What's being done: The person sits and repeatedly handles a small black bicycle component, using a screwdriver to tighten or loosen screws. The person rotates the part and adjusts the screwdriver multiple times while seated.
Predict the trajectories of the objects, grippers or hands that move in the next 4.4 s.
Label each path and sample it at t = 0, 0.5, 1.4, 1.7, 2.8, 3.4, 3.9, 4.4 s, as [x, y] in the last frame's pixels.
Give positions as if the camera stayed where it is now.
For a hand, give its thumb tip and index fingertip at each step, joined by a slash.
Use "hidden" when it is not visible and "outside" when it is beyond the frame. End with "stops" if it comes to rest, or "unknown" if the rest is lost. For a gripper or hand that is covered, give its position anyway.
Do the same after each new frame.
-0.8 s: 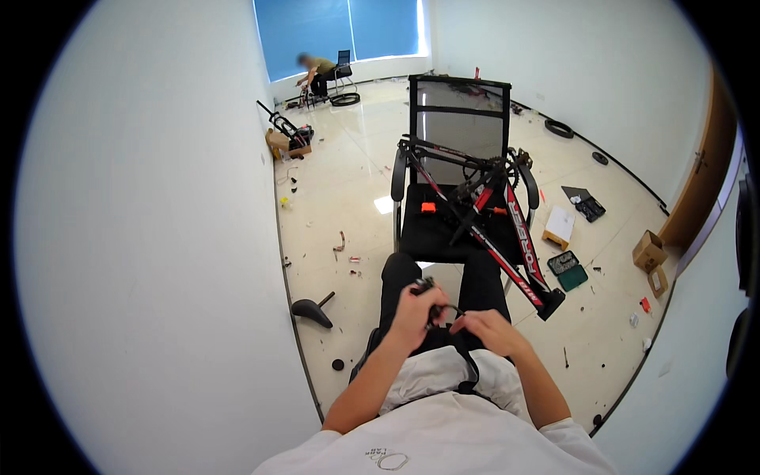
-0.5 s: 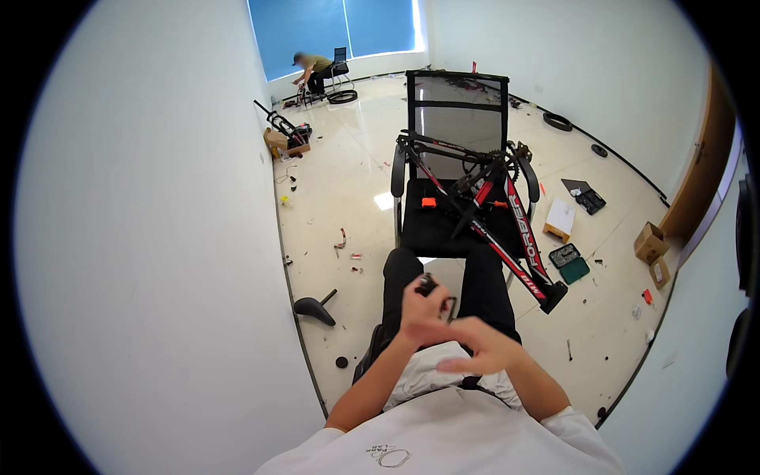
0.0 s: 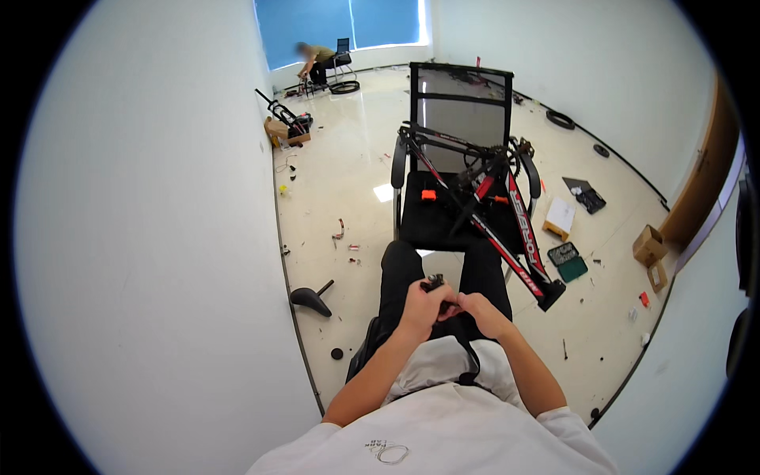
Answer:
small black bicycle component: [437, 291] [422, 285] [439, 307] [453, 326] [450, 303] [428, 287] [423, 290] [437, 299]
L-shaped hex key: [452, 304] [459, 304] [473, 304] [474, 299] [477, 275] [456, 265] [461, 305] [459, 300]
left hand: [451, 292]/[448, 297] [438, 288]/[432, 287] [457, 295]/[455, 307] [476, 308]/[471, 317] [470, 311]/[461, 300] [445, 288]/[436, 284] [436, 288]/[432, 282] [453, 300]/[447, 295]
right hand: [455, 293]/[440, 310] [437, 300]/[430, 316] [483, 271]/[479, 280] [483, 271]/[498, 290] [471, 262]/[456, 250] [469, 287]/[458, 273] [449, 364]/[440, 353] [472, 311]/[452, 311]

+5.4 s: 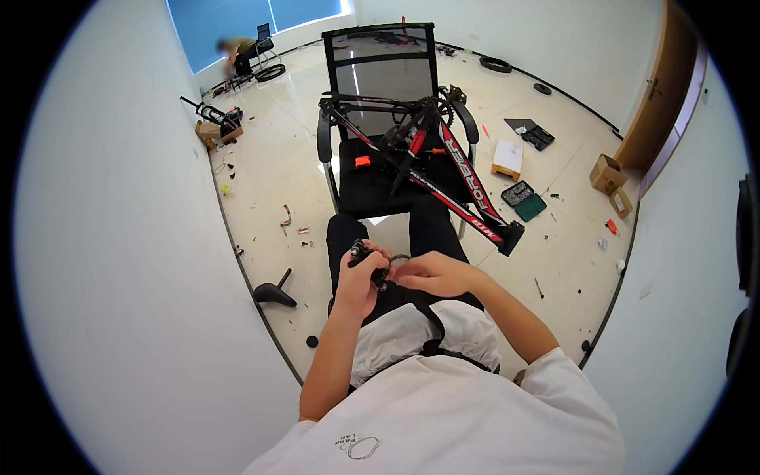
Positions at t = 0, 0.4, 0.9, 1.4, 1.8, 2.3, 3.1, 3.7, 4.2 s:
small black bicycle component: [367, 262] [357, 259] [365, 259] [355, 258] [358, 254] [371, 258] [360, 265] [388, 265] [363, 264]
L-shaped hex key: [403, 256] [403, 253] [387, 269] [391, 281] [405, 286] [412, 296] [399, 260] [396, 267] [393, 274]
left hand: [382, 261]/[373, 254] [372, 258]/[363, 250] [385, 254]/[377, 251] [374, 254]/[366, 247] [379, 248]/[366, 244] [395, 252]/[383, 254] [373, 259]/[369, 255] [401, 266]/[395, 265] [380, 260]/[373, 261]
right hand: [404, 283]/[397, 281] [420, 260]/[420, 260] [426, 331]/[381, 296] [412, 323]/[379, 321] [423, 330]/[403, 344] [426, 309]/[401, 331] [408, 264]/[415, 257] [395, 233]/[380, 229] [399, 278]/[408, 299]

